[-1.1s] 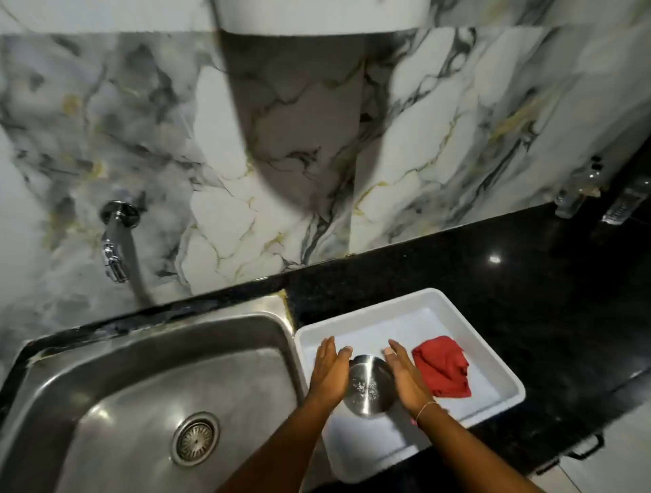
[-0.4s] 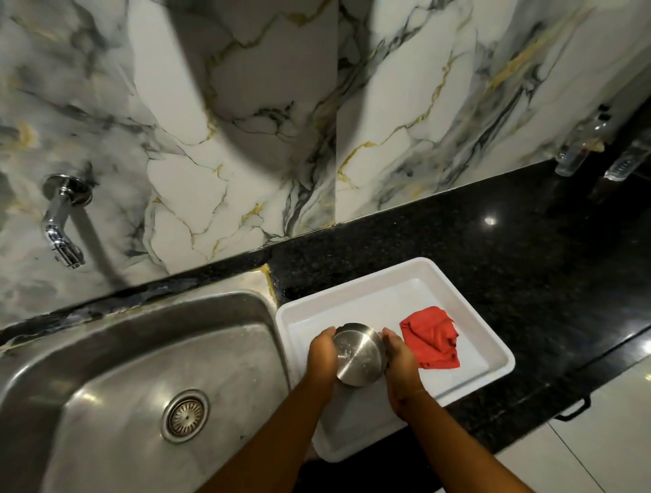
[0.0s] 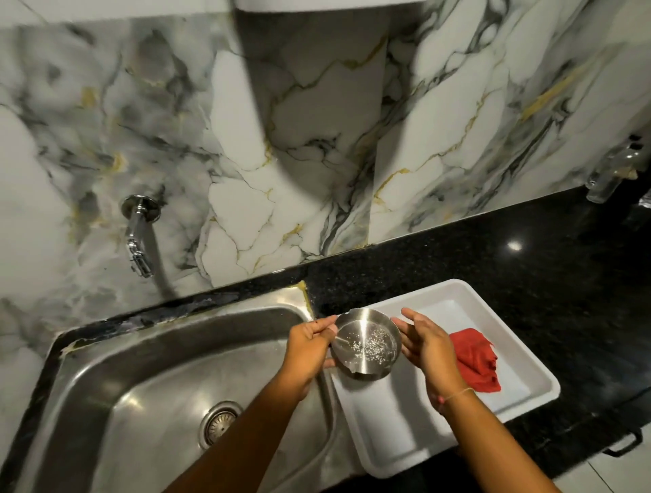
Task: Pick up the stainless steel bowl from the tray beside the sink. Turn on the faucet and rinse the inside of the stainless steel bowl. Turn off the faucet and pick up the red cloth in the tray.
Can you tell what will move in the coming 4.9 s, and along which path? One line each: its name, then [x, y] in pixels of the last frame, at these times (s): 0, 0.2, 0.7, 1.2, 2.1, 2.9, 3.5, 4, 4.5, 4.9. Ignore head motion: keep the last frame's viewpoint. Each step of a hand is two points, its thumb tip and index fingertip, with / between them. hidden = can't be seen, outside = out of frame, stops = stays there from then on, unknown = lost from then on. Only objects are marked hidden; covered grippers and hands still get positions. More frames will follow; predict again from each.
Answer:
stainless steel bowl: [365, 344] [324, 331] [220, 312] [184, 312] [187, 310] [173, 314] [194, 395] [206, 368] [225, 384] [274, 391]
left hand: [332, 328]/[337, 318] [290, 319]/[298, 307] [187, 304]/[199, 301] [155, 258]/[149, 268] [151, 262]/[150, 272] [163, 261]/[137, 268] [168, 260]/[130, 209] [168, 259]/[122, 217] [182, 360]/[222, 361] [246, 371]/[283, 358]
right hand: [413, 321]/[399, 310] [368, 311]/[362, 299] [245, 289]/[213, 299] [198, 287]/[172, 303] [196, 286]/[179, 300] [181, 287]/[162, 303] [182, 421]/[179, 382] [196, 355]/[199, 340] [258, 346]/[241, 346] [346, 344]/[355, 317]

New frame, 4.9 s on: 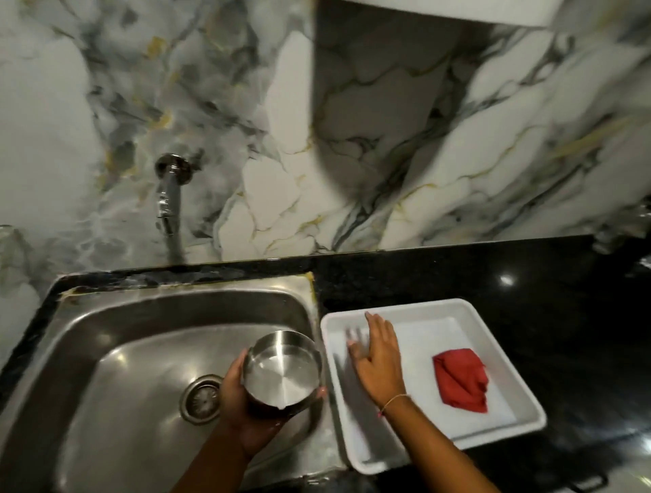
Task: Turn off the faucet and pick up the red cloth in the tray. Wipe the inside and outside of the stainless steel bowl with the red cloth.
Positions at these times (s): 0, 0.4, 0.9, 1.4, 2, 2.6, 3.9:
stainless steel bowl: [282, 372] [304, 374] [320, 376] [298, 362] [284, 367] [290, 380] [301, 377]
red cloth: [461, 379] [456, 384] [408, 356] [285, 391] [290, 371] [303, 346] [393, 363]
left hand: [257, 348]/[293, 343] [283, 349]/[311, 346] [293, 349]/[328, 352] [277, 349]/[312, 358] [274, 338]/[308, 347] [282, 341]/[315, 349] [278, 342]/[313, 347]
right hand: [355, 341]/[367, 317] [459, 382]/[451, 345] [405, 364]/[410, 338] [287, 419]/[279, 387] [295, 385]/[290, 364] [296, 366]/[302, 340] [393, 368]/[397, 351]

